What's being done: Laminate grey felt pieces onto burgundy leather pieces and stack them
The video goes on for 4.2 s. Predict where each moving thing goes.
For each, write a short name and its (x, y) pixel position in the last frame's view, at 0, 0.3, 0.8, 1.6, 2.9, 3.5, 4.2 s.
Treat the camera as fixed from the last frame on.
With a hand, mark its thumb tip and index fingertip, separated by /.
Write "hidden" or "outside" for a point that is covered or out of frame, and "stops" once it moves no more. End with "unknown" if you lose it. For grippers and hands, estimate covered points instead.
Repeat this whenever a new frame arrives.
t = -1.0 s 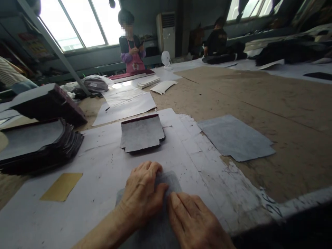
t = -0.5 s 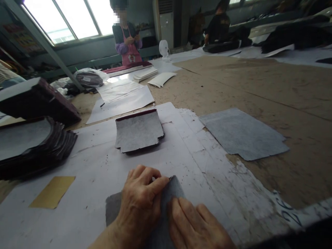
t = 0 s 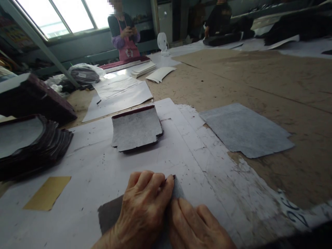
grey felt-backed burgundy leather piece: (148, 225) (158, 227) (159, 226) (142, 229) (132, 228) (126, 225) (123, 224)
left hand: (169, 189)/(175, 179) (168, 191)/(175, 180) (138, 190)/(156, 183) (136, 192)/(151, 185) (120, 206)/(133, 191) (101, 205)/(116, 198) (90, 210)/(105, 201)
right hand: (183, 224)/(169, 214) (196, 191)/(178, 181) (191, 195)/(173, 184) (191, 160)/(185, 162) (152, 197)/(143, 185) (142, 196)/(126, 191) (129, 205)/(126, 214)

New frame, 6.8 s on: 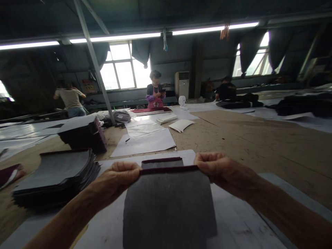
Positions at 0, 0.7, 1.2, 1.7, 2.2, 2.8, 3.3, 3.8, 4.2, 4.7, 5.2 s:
grey felt-backed burgundy leather piece: (170, 210) (164, 183) (160, 184) (163, 183) stops
grey felt-backed burgundy leather piece: (298, 202) (298, 202) (298, 202) (298, 202) (282, 210) (286, 210) hidden outside outside outside outside
left hand: (146, 167)/(144, 175) (148, 158)/(147, 158) (146, 160)/(147, 161) unknown
right hand: (193, 165)/(203, 171) (178, 155)/(179, 158) (179, 155)/(178, 155) (284, 224)/(284, 222) (273, 216)/(275, 215) (298, 196)/(311, 211) unknown

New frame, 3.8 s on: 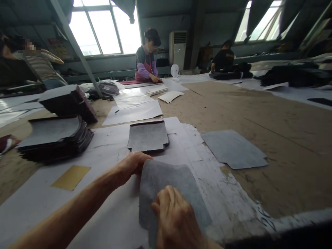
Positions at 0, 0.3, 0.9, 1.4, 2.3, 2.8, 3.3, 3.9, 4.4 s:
grey felt-backed burgundy leather piece: (171, 197) (157, 202) (154, 194) (152, 181) (154, 172) (156, 170) (158, 169) (160, 169) (151, 180)
left hand: (152, 164)/(154, 170) (151, 176)/(154, 174) (149, 172)/(158, 173) (148, 178)/(158, 174) (150, 177)/(159, 176) (150, 178)/(160, 175) (150, 176)/(160, 175) (148, 179)/(160, 177) (148, 178)/(159, 179)
right hand: (161, 204)/(155, 210) (154, 206)/(149, 210) (170, 171)/(168, 170) (175, 171)/(167, 173) (178, 169)/(171, 171) (180, 169)/(177, 174) (185, 170)/(180, 174) (190, 169)/(179, 169) (190, 159)/(182, 160)

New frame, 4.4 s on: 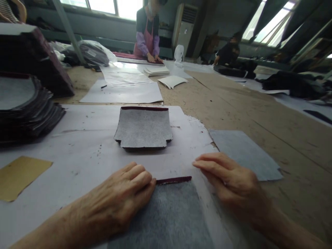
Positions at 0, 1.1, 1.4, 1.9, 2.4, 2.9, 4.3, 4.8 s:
grey felt-backed burgundy leather piece: (161, 220) (156, 227) (155, 226) (155, 224) (156, 220) (156, 213) (151, 193) (149, 183)
left hand: (145, 191)/(159, 190) (123, 192)/(141, 187) (126, 197)/(138, 194) (108, 188)/(127, 189) (113, 196)/(119, 199) (94, 211)/(102, 218) (128, 181)/(128, 192) unknown
right hand: (207, 167)/(194, 166) (173, 194)/(155, 182) (157, 193)/(147, 184) (152, 190)/(138, 188) (144, 192)/(129, 189) (143, 190)/(124, 184) (141, 184)/(142, 189) (192, 186)/(201, 197)

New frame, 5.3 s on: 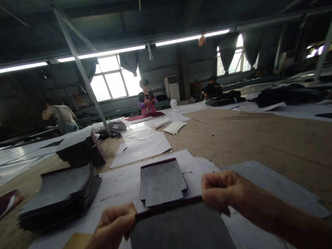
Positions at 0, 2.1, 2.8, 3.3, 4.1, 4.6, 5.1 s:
grey felt-backed burgundy leather piece: (179, 232) (162, 185) stops
grey felt-backed burgundy leather piece: (270, 185) (256, 185) (256, 185) (256, 187) (248, 185) (276, 173) outside
left hand: (132, 204)/(127, 223) (222, 248)/(224, 222) (264, 218)/(263, 200) (259, 212)/(264, 212) (249, 195)/(245, 181) (255, 198)/(245, 190) (257, 195)/(247, 183)
right hand: (204, 196)/(216, 202) (265, 201)/(267, 204) (273, 205)/(273, 206) (270, 209)/(267, 206) (264, 179)/(276, 194) (297, 155)/(295, 154) outside

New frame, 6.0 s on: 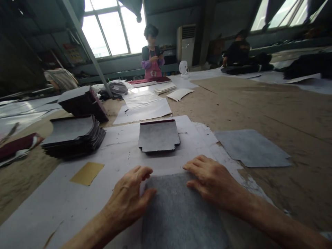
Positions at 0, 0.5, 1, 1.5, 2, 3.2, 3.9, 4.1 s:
grey felt-backed burgundy leather piece: (181, 214) (181, 209) (179, 203) (178, 202) (180, 199) (179, 203) (168, 206) (169, 206)
left hand: (151, 188)/(153, 175) (168, 179)/(174, 174) (164, 177)/(177, 177) (166, 180)/(176, 178) (165, 178)/(177, 177) (168, 181)/(178, 181) (149, 177)/(162, 177) (151, 181)/(161, 180)
right hand: (191, 182)/(183, 171) (188, 177)/(182, 172) (193, 172)/(184, 178) (191, 178)/(183, 178) (198, 175)/(190, 178) (209, 161)/(198, 160) (183, 181)/(173, 178) (183, 180)/(168, 176)

